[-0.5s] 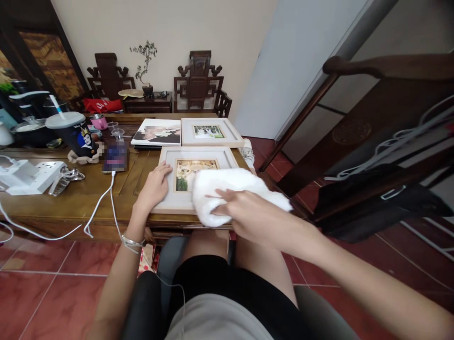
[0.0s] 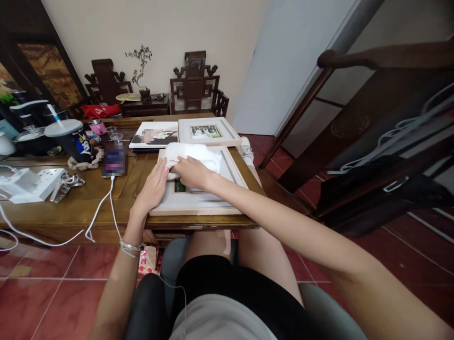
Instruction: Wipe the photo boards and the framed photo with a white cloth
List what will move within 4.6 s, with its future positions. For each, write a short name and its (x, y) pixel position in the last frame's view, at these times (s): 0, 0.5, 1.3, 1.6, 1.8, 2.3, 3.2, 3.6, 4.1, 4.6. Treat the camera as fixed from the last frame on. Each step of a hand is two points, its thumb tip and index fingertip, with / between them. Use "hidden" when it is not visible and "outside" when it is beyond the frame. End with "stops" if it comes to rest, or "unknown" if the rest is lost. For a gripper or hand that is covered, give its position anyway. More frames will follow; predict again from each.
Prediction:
white cloth: (189, 158) (190, 187) (192, 176) (189, 148) (178, 143) (199, 145) (249, 177) (233, 151) (250, 185) (198, 185)
left hand: (167, 168)/(168, 158) (166, 166)/(171, 160) (167, 166)/(169, 156) (173, 175)/(172, 160) (173, 180)/(177, 171) (163, 183)/(179, 179) (164, 179)/(176, 173) (172, 177)/(177, 174) stops
right hand: (183, 175)/(175, 175) (181, 211)/(176, 215) (193, 198)/(175, 198) (188, 162)/(174, 160) (181, 157)/(169, 156) (195, 163)/(190, 161) (263, 196)/(237, 200) (243, 166)/(221, 168) (275, 204)/(245, 213) (205, 204)/(188, 211)

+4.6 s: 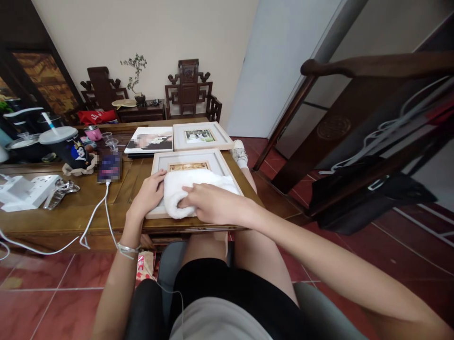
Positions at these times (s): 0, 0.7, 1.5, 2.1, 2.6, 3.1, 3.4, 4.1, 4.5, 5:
white cloth: (192, 189) (228, 159) (221, 148) (230, 178) (226, 158) (235, 192) (199, 192) (221, 142) (216, 163) (216, 181)
right hand: (199, 207)/(183, 214) (240, 174)/(221, 171) (227, 159)/(215, 163) (252, 188)/(230, 192) (238, 172)/(220, 177) (261, 213)/(232, 218) (210, 211)/(195, 217) (231, 158)/(215, 157) (218, 179)/(205, 181) (226, 199)/(206, 199)

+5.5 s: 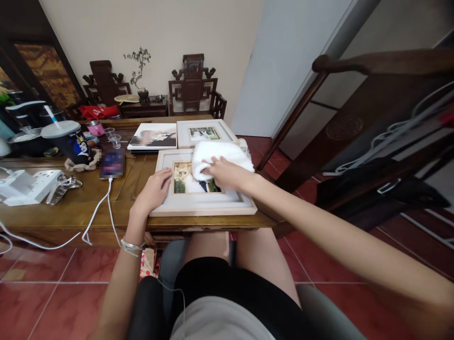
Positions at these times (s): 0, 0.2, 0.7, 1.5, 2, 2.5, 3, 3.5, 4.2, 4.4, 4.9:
white cloth: (216, 158) (223, 179) (217, 164) (220, 188) (207, 150) (209, 185) (195, 149) (199, 188) (190, 173) (188, 185) (184, 190)
left hand: (170, 180)/(175, 173) (170, 180)/(174, 173) (170, 180)/(174, 173) (170, 180)/(175, 173) (170, 180)/(175, 175) (170, 180)/(175, 172) (170, 179)/(175, 173) (170, 176)/(174, 168) (168, 168)/(167, 157) (166, 168)/(169, 162) (165, 169)/(170, 166)
right hand: (218, 175)/(202, 175) (230, 196)/(211, 201) (223, 179)/(203, 179) (230, 208)/(210, 211) (204, 168)/(192, 163) (216, 203)/(197, 208) (193, 168)/(179, 164) (208, 202)/(188, 209) (179, 193)/(172, 192) (191, 207)/(179, 211) (186, 210)/(174, 216)

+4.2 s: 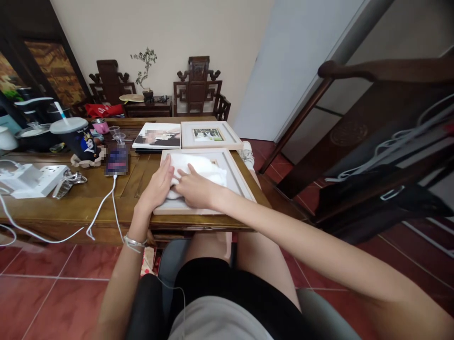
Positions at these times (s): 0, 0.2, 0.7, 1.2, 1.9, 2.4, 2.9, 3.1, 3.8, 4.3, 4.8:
white cloth: (194, 172) (193, 184) (189, 189) (220, 187) (254, 185) (240, 153) (255, 186) (257, 188) (191, 149) (233, 146) (250, 179)
left hand: (174, 166)/(173, 155) (172, 166)/(174, 160) (171, 167)/(175, 165) (175, 178)/(177, 172) stops
right hand: (184, 191)/(176, 190) (195, 205)/(183, 208) (191, 208)/(178, 213) (233, 204)/(215, 216) (285, 203)/(255, 215) (245, 167)/(231, 170) (274, 211)/(252, 219) (272, 211)/(249, 212) (187, 166)/(182, 163) (239, 157)/(225, 159) (271, 190)/(247, 198)

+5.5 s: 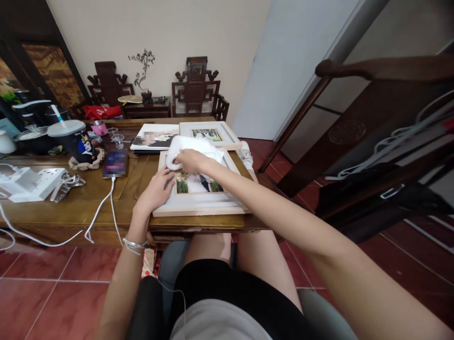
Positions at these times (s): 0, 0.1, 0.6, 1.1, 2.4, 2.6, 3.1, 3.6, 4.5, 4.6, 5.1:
white cloth: (190, 151) (187, 150) (184, 159) (189, 175) (197, 156) (199, 174) (203, 178) (197, 158) (204, 148) (205, 152) (217, 187)
left hand: (175, 181)/(180, 176) (175, 181)/(179, 175) (171, 168)/(162, 152) (165, 165)/(166, 157) (165, 181)/(176, 172) (165, 181)/(175, 172) stops
right hand: (182, 168)/(177, 166) (176, 163)/(171, 163) (175, 176)/(171, 178) (186, 190)/(174, 196) (193, 171)/(184, 175) (204, 188)/(187, 194) (211, 192)/(191, 197) (195, 175)/(180, 175) (203, 164)/(190, 164) (205, 167)/(191, 168) (235, 204)/(211, 214)

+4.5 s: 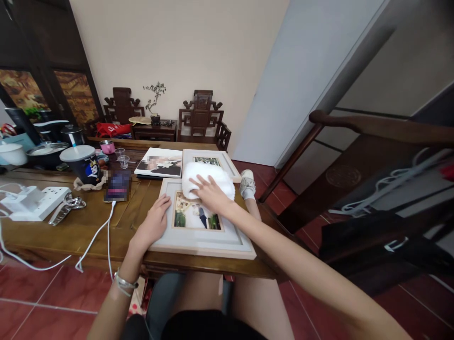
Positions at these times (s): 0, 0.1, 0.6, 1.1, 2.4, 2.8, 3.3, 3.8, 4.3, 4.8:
white cloth: (206, 180) (206, 184) (216, 226) (219, 185) (227, 208) (223, 201) (198, 183) (217, 182) (241, 226) (237, 206)
right hand: (204, 196)/(191, 194) (205, 200)/(191, 197) (232, 249)/(207, 255) (218, 203)/(202, 200) (240, 234)/(219, 233) (226, 220)/(211, 223) (197, 197)/(194, 199) (220, 191)/(208, 194) (262, 244)/(235, 247) (247, 223)/(225, 220)

